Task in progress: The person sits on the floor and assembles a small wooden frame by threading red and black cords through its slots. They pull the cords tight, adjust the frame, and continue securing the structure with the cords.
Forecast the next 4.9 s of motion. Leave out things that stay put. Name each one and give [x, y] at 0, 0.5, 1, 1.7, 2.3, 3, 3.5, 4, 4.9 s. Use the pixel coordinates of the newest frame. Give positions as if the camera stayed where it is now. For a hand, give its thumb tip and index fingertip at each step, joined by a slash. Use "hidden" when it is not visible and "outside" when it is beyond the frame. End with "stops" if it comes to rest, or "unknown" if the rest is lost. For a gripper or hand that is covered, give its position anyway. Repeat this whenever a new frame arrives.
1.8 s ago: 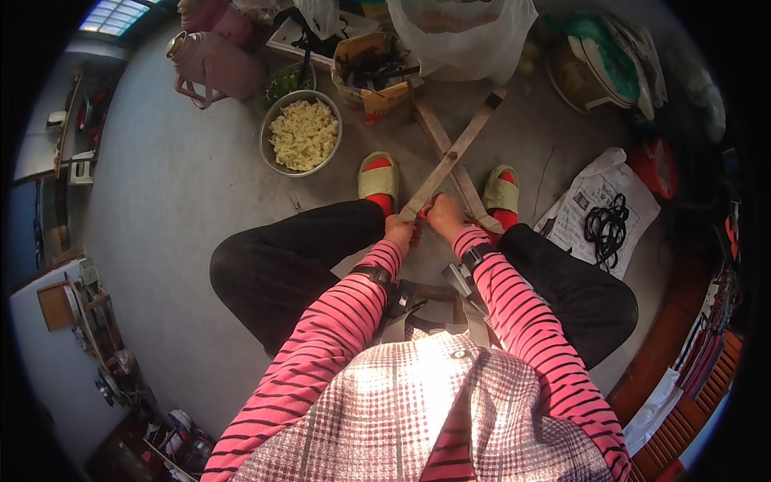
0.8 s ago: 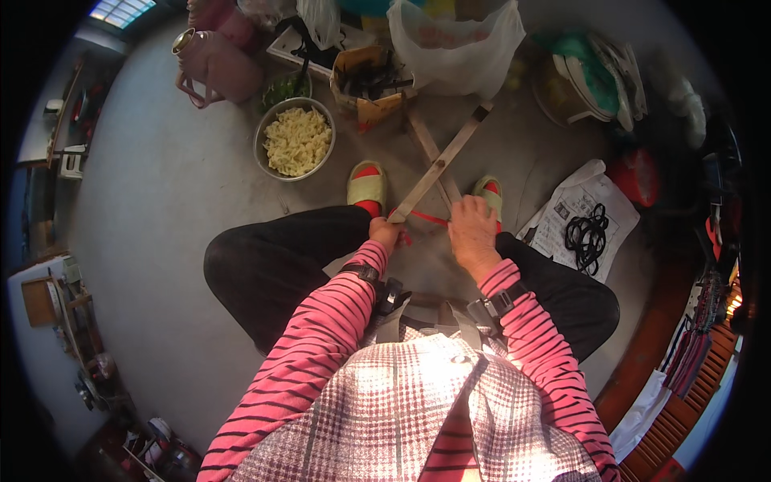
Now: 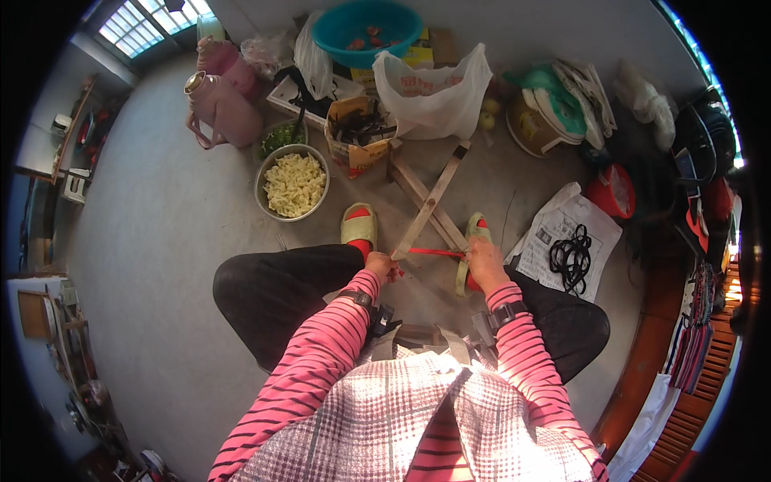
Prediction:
red cord: [434, 252] [433, 252] [433, 248] [431, 249] [432, 248] [425, 248] [417, 249] [434, 252] [442, 253]
left hand: [397, 263]/[397, 262] [404, 267]/[402, 267] [398, 261]/[399, 260] [393, 261]/[396, 259] [395, 261]/[396, 261] [390, 262]/[388, 261] [398, 266]/[396, 267] [401, 266]/[402, 267] [395, 262]/[389, 248]
right hand: [467, 256]/[471, 246] [464, 253]/[470, 246] [469, 250]/[474, 241] [479, 258]/[478, 237] [478, 254]/[477, 238] [453, 245]/[454, 237] [426, 254]/[426, 251] [407, 273]/[408, 277] [410, 254]/[408, 256]

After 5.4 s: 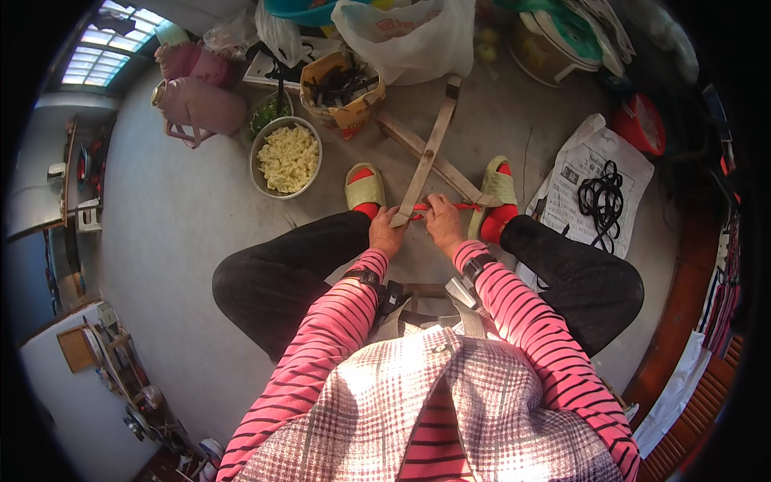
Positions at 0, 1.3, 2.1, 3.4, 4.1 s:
wooden folding stool frame: [429, 155] [429, 156] [445, 148] [445, 187] [443, 190]
red cord: [461, 206] [461, 209] [484, 205] [457, 172] [457, 174]
left hand: [407, 221]/[400, 208] [409, 220]/[402, 210] [429, 216]/[424, 205] [408, 179]/[414, 188] [404, 188]/[391, 178]
right hand: [428, 207]/[427, 202] [418, 218]/[422, 217] [430, 213]/[428, 209] [428, 200]/[434, 200] [425, 196]/[428, 194]

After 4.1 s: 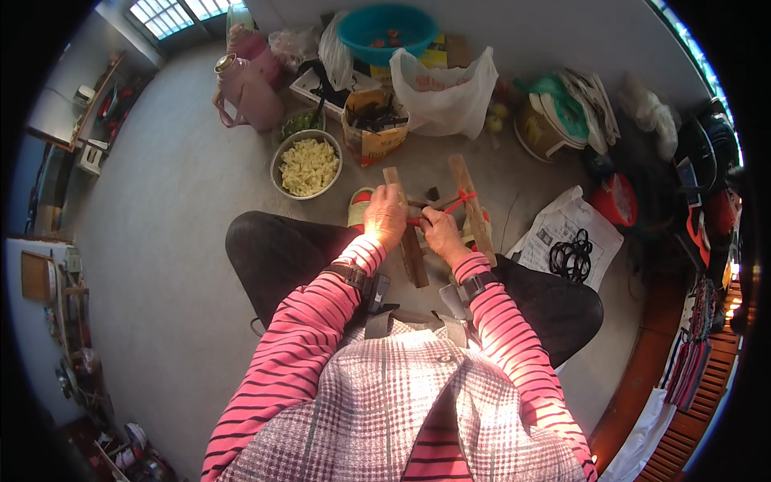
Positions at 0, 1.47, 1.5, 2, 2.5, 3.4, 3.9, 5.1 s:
red cord: [452, 206] [430, 207] stops
left hand: [407, 208]/[398, 198] [399, 205]/[396, 202] [399, 205]/[395, 203] [393, 204]/[389, 207] [389, 208]/[388, 208] [387, 210]/[385, 213] [393, 207]/[392, 210] [400, 205]/[399, 204]
right hand: [422, 219]/[424, 219] [461, 240]/[472, 245] [461, 240]/[472, 245] [461, 240]/[463, 247] [462, 246]/[465, 245] [482, 233]/[488, 236] [491, 215]/[492, 216] [415, 224]/[409, 218]

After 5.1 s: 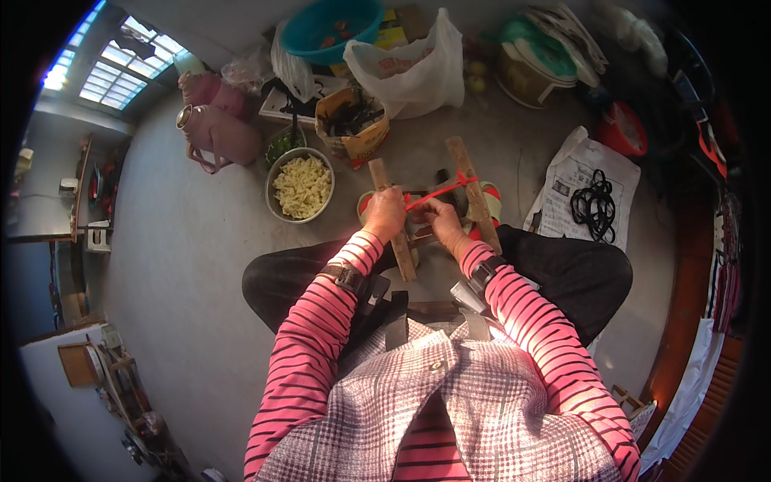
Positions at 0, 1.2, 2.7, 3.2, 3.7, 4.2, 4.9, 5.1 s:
left hand: [401, 202]/[400, 201] [420, 205]/[418, 202] [402, 202]/[403, 197] [404, 210]/[403, 201] [403, 208]/[403, 197] [403, 210]/[404, 194] [399, 207]/[400, 196] [393, 205]/[393, 199]
right hand: [423, 215]/[415, 211] [425, 208]/[419, 205] [408, 209]/[408, 216] [411, 208]/[409, 213] [413, 207]/[411, 213] [411, 207]/[406, 202] [407, 209]/[411, 202] [406, 211]/[412, 203]

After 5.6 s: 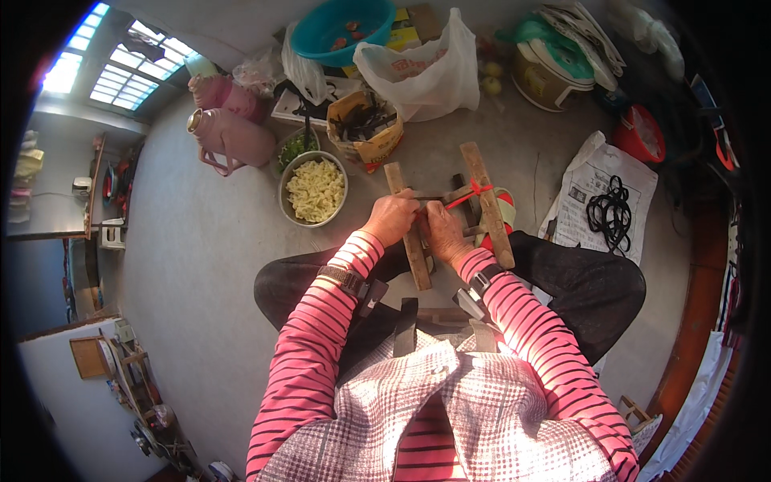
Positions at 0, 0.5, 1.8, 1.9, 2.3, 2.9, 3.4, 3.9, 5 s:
left hand: [413, 215]/[414, 212] [412, 216]/[407, 212] [410, 216]/[404, 216] stops

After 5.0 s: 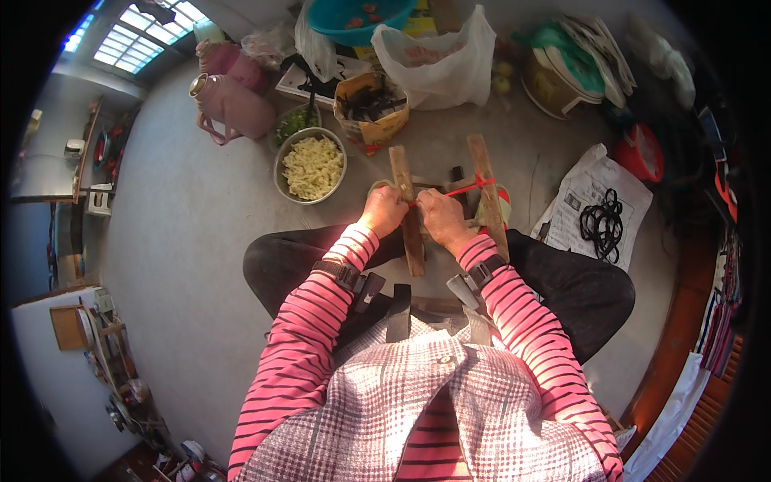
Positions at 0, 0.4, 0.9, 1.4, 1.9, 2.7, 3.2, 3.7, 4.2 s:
red cord: [458, 192] [462, 191] [438, 200] [443, 194] [443, 193] [445, 193] [442, 194] [457, 192] [460, 191]
left hand: [403, 204]/[398, 203] [405, 204]/[400, 201] [396, 187]/[389, 196] [422, 227]/[402, 221] [418, 226]/[400, 221] [403, 204]/[400, 199] [406, 204]/[400, 196] [403, 208]/[401, 200] [405, 214]/[406, 205]
right hand: [421, 204]/[424, 206] [421, 202]/[424, 205] [463, 181]/[470, 174] [479, 208]/[503, 203] [478, 207]/[502, 202] [480, 206]/[503, 204] [466, 201]/[472, 182] [425, 210]/[424, 204] [425, 209]/[423, 203]

